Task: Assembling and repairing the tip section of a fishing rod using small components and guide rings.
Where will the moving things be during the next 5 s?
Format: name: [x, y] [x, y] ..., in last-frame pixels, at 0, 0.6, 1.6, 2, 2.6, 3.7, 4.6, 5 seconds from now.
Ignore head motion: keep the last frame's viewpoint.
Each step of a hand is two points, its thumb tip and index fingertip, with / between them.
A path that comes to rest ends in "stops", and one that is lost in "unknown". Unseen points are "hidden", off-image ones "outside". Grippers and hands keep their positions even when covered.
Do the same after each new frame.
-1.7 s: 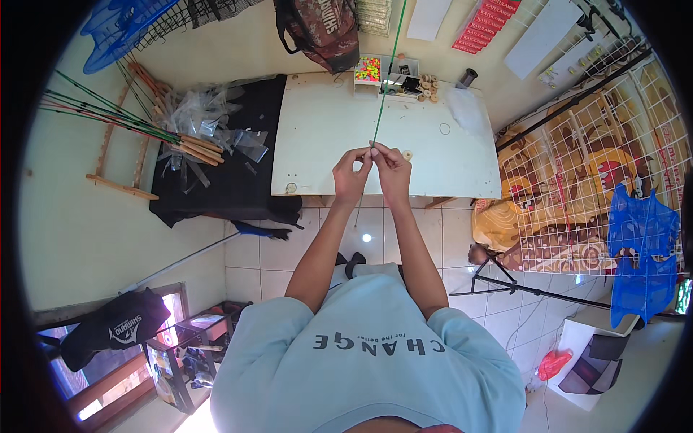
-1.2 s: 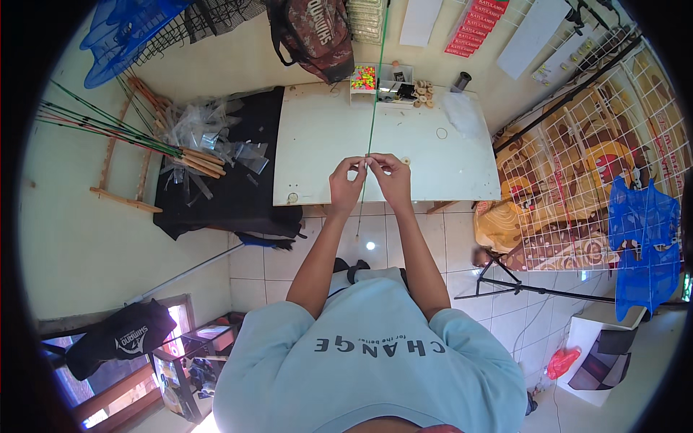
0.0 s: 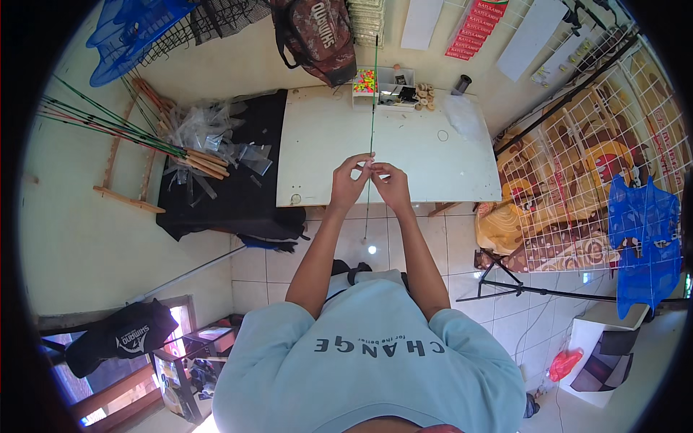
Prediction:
small wooden line spool: hidden hidden hidden hidden [394, 180] [389, 173] [390, 172] [395, 160]
right hand: [370, 172]/[371, 167] [370, 171]/[372, 162] [377, 163]/[379, 159] [383, 168]/[384, 163] [392, 189]/[396, 177] [398, 182]/[395, 163] [392, 179]/[388, 165] [394, 176]/[403, 158]

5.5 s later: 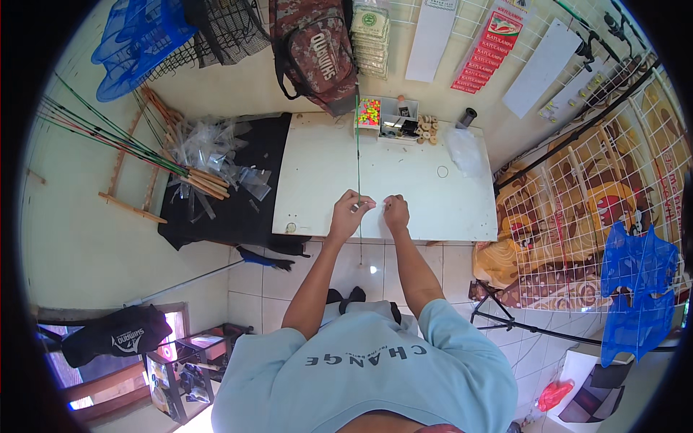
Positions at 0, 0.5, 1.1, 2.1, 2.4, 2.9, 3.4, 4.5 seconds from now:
thin green fishing rod tip section: [358, 178] [359, 178] [368, 182] [365, 184] [366, 182] [369, 177] [370, 178] [373, 172]
small wooden line spool: [388, 202] [393, 194] [402, 182] [402, 182] [402, 182] [402, 182] [402, 182] hidden
left hand: [371, 206]/[373, 203] [372, 206]/[373, 203] [376, 206]/[376, 201] [369, 202]/[372, 193] [364, 196]/[366, 187] [365, 186]/[367, 179] [366, 186]/[367, 173] [372, 179]/[372, 172]
right hand: [387, 207]/[386, 199] [395, 211]/[390, 188] [378, 212]/[379, 198] [374, 205]/[374, 202] [372, 202]/[372, 199] [369, 192]/[371, 188] [372, 186]/[374, 180] [380, 182]/[383, 179]

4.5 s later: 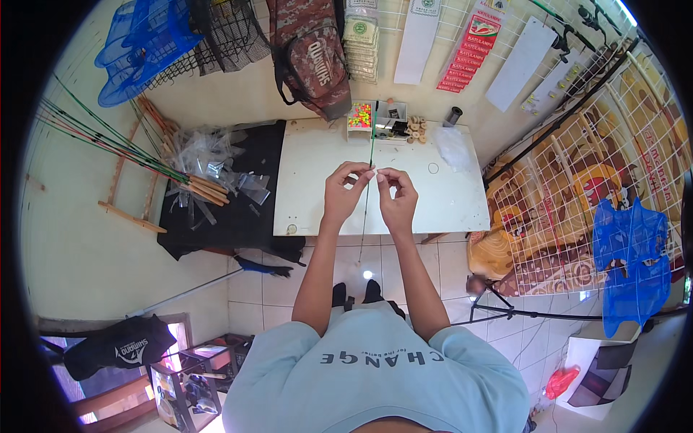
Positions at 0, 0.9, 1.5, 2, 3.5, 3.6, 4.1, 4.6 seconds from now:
right hand: [378, 177]/[380, 174] [379, 172]/[378, 169] [386, 164]/[385, 163] [378, 170]/[376, 170] stops

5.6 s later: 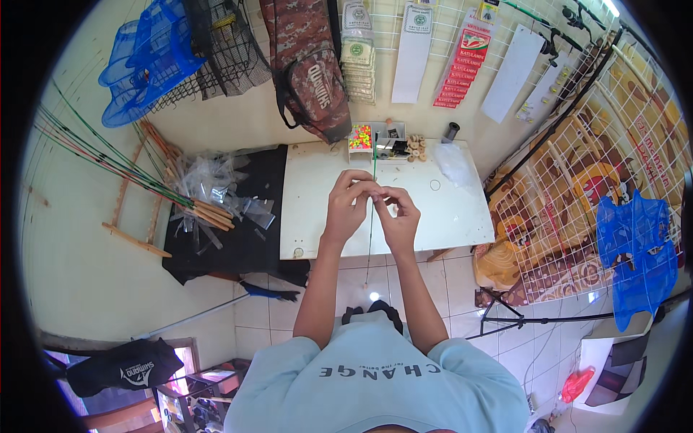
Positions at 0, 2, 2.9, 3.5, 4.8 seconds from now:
left hand: [369, 191]/[378, 187] [376, 187]/[374, 178] [371, 200]/[370, 190] [369, 211]/[364, 196] [371, 213]/[369, 204]
right hand: [374, 197]/[379, 189] [391, 179]/[392, 174] [380, 202]/[382, 195] [373, 216]/[376, 205] [379, 220]/[379, 215]

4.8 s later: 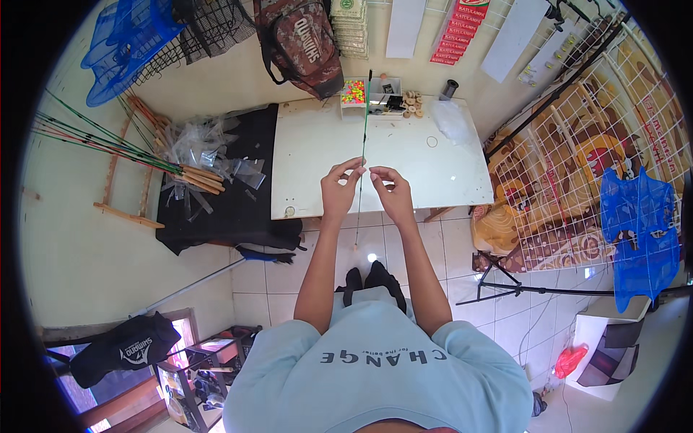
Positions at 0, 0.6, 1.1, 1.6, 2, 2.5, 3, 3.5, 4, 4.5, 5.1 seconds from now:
thin green fishing rod tip section: [363, 155] [361, 155] [354, 150] [353, 154] [354, 153] [355, 155] [351, 160] [322, 163] [314, 170] stops
left hand: [363, 168]/[361, 158] [363, 172]/[362, 161] [358, 168]/[355, 163] [356, 172]/[354, 164] [354, 173]/[345, 158] [364, 181]/[356, 175] [394, 196]/[393, 192] [386, 193]/[381, 186] [383, 197]/[377, 189] [384, 193]/[382, 191] [388, 181]/[387, 180]
right hand: [372, 175]/[372, 170] [363, 181]/[363, 171] [355, 181]/[355, 176] [356, 182]/[355, 176] [358, 182]/[359, 173] [366, 185]/[368, 172] [401, 189]/[403, 181] [398, 189]/[398, 180] [389, 190]/[380, 176] [396, 183]/[389, 176] [400, 185]/[393, 173]

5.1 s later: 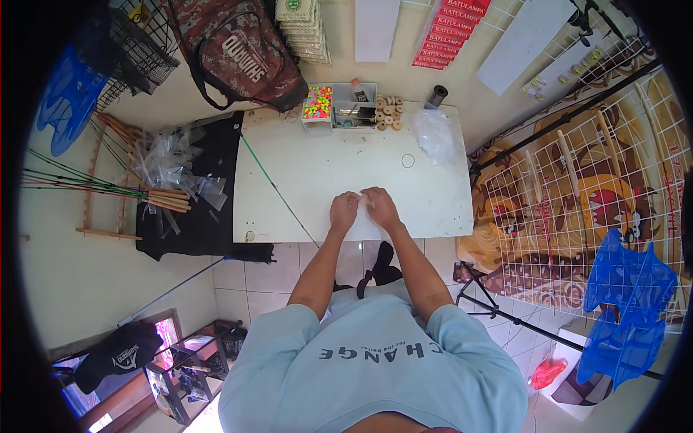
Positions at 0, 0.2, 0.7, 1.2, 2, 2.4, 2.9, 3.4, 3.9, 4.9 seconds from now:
thin green fishing rod tip section: [276, 189] [277, 188] [278, 189] [277, 194] [270, 206] [265, 213] [271, 206] [271, 203] [273, 202] [298, 189]
small wooden line spool: [365, 200] [371, 198] [379, 188] [370, 193] [390, 184] [398, 180] [399, 175] [418, 149] stops
left hand: [359, 198]/[358, 197] [359, 198]/[358, 197] [351, 199]/[351, 198] [358, 201]/[355, 192] [379, 204]/[372, 194] [380, 201]/[375, 194] [369, 207]/[367, 205] [373, 207]/[369, 199] [376, 207]/[373, 200] [345, 221]/[345, 216]
right hand: [372, 205]/[365, 191] [373, 205]/[369, 187] [380, 194]/[380, 183] [372, 201]/[368, 184] [399, 185]/[404, 163] [396, 186]/[396, 175] [407, 176]/[411, 162] [395, 198]/[398, 184] [388, 204]/[390, 191] [355, 219]/[354, 209]

